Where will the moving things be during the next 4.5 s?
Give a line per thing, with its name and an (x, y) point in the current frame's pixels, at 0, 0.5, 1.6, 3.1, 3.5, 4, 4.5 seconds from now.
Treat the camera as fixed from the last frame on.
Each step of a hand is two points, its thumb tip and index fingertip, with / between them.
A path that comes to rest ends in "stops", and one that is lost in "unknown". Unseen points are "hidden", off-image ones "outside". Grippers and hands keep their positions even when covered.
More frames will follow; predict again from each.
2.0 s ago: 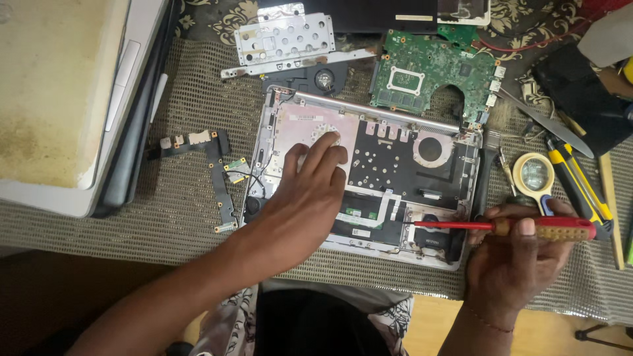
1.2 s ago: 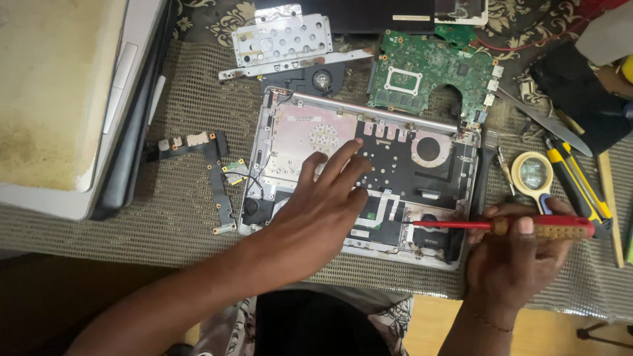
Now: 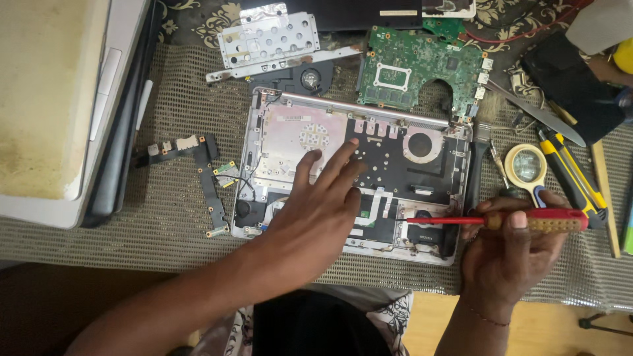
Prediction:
left hand: (324, 224)/(342, 220) (330, 202)/(353, 184) (354, 217)/(395, 205) (380, 197)/(390, 207) (370, 192)/(406, 182) (365, 194)/(397, 195) (389, 193)/(395, 203)

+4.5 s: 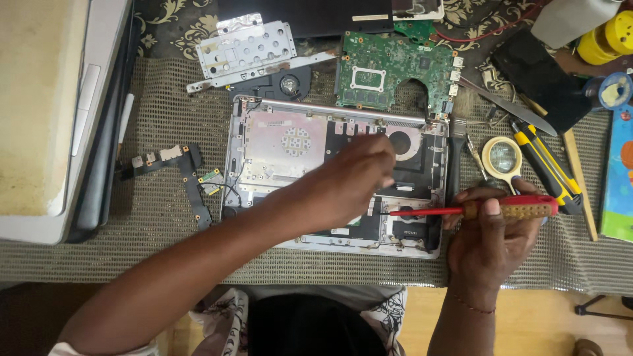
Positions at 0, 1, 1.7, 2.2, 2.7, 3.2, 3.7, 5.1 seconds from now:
red screwdriver with red and tan handle: (470, 210) (469, 235) (462, 229) (460, 221) (504, 221) (404, 212) (359, 205) (405, 195)
left hand: (370, 191)/(375, 200) (298, 217)/(332, 203) (302, 215)/(331, 208) (301, 203)/(321, 208) (320, 203)/(326, 209) (320, 210)/(327, 210) (307, 185)/(334, 180) (307, 182)/(320, 186)
right hand: (493, 208)/(518, 191) (463, 251)/(509, 246) (474, 253)/(469, 234) (479, 234)/(465, 224) (523, 228)/(554, 222) (436, 228)/(459, 183) (372, 219)/(387, 158) (445, 179)/(457, 135)

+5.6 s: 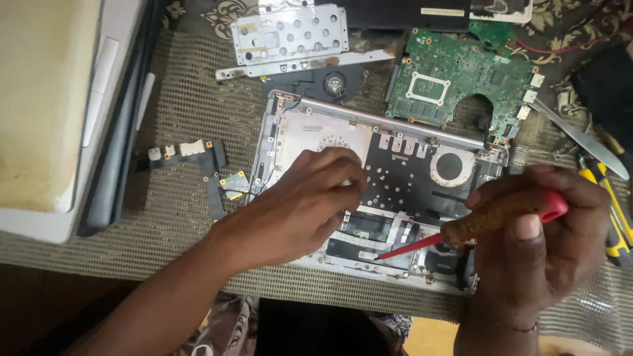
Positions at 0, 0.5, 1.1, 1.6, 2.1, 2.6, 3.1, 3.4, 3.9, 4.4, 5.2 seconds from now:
red screwdriver with red and tan handle: (459, 231) (466, 236) (479, 258) (593, 168) outside (603, 174) (584, 182) stops
silver table knife: (574, 133) (574, 133) (574, 133) (574, 133) (574, 133) (574, 133) (574, 133) (574, 133) (574, 133) (560, 108) outside
left hand: (342, 219)/(357, 219) (335, 216)/(353, 215) (336, 215)/(341, 217) (340, 210)/(357, 208) (340, 205)/(357, 210) (337, 205)/(351, 215) (339, 204)/(355, 211) (339, 204)/(354, 213) (342, 202)/(354, 214) (336, 200)/(349, 215) (315, 198)/(344, 212)
right hand: (529, 222)/(546, 186) (534, 259)/(546, 195) (558, 240)/(547, 226) outside outside outside outside (622, 248)/outside (614, 163)/(606, 144) (581, 144)/(581, 126) outside

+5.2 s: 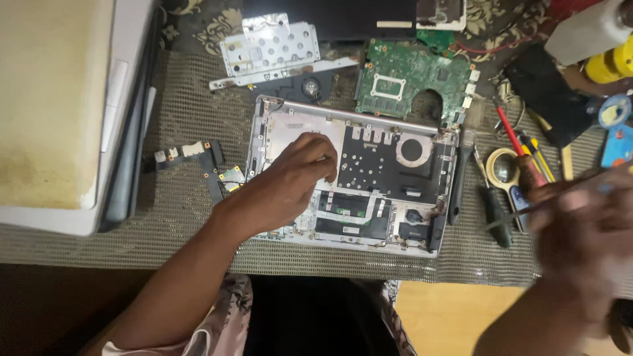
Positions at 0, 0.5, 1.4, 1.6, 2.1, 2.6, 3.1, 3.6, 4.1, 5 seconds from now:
silver table knife: (564, 195) (469, 218) (482, 263) (476, 262) (474, 264) (464, 256) (467, 255) (469, 242) (468, 240) (469, 236)
left hand: (301, 184)/(326, 193) (306, 182)/(325, 191) (314, 183)/(328, 189) stops
right hand: (576, 197)/(582, 194) (461, 236)/(476, 229) (475, 259)/(489, 267) (471, 258)/(487, 266) (467, 263)/(480, 270) (461, 256)/(470, 256) (465, 255)/(472, 255) (471, 244)/(478, 245) (489, 245)/(475, 228) (476, 238)/(465, 224)

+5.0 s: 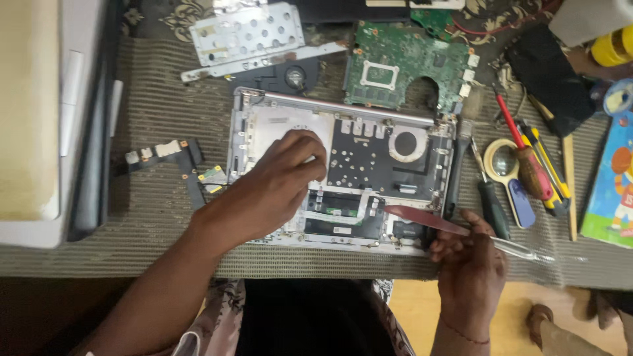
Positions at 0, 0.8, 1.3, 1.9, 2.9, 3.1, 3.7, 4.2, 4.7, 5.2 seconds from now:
silver table knife: (467, 232) (459, 227) (459, 226) (461, 226) (417, 207) (420, 213) (419, 209) (417, 198) (414, 192) (421, 200)
left hand: (302, 183)/(318, 192) (351, 207)/(320, 214) (330, 206)/(293, 228) (337, 194)/(290, 204) (310, 203)/(313, 198) (309, 203)/(312, 195) (309, 203)/(312, 196) (309, 203)/(310, 199) (310, 205)/(316, 195) (312, 204)/(312, 199)
right hand: (474, 234)/(463, 219) (475, 231)/(464, 214) (477, 230)/(466, 216) (479, 229)/(467, 218) (434, 212)/(417, 205) (434, 216)/(420, 212) (436, 213)/(418, 211) (436, 199)/(420, 201) (434, 193)/(415, 195) (438, 204)/(424, 203)

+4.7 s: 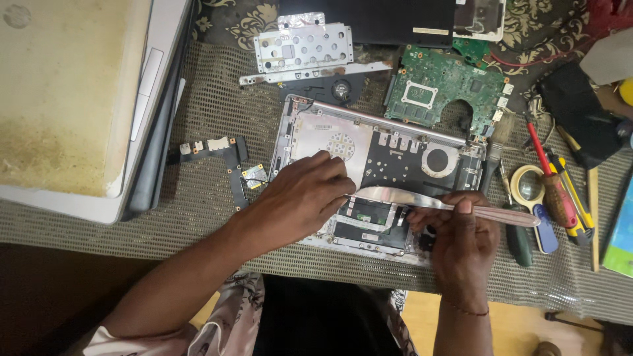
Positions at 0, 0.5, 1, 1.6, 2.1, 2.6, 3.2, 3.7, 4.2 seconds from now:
silver table knife: (446, 206) (452, 213) (448, 209) (463, 213) (474, 214) (475, 216) (472, 215) (480, 222) (551, 268)
left hand: (345, 210)/(352, 200) (347, 208)/(348, 204) (347, 211)/(353, 200) (336, 209)/(344, 213) (344, 199)/(354, 202) (330, 202)/(356, 195) (325, 203)/(352, 199) (329, 214)/(343, 208) (332, 225)/(344, 208)
right hand: (467, 208)/(446, 209) (471, 218)/(455, 217) (460, 210)/(440, 215) (498, 219)/(475, 213) (509, 225)/(485, 217) (508, 223)/(486, 216) (506, 226)/(481, 218) (515, 236)/(492, 226) (581, 289)/(560, 274)

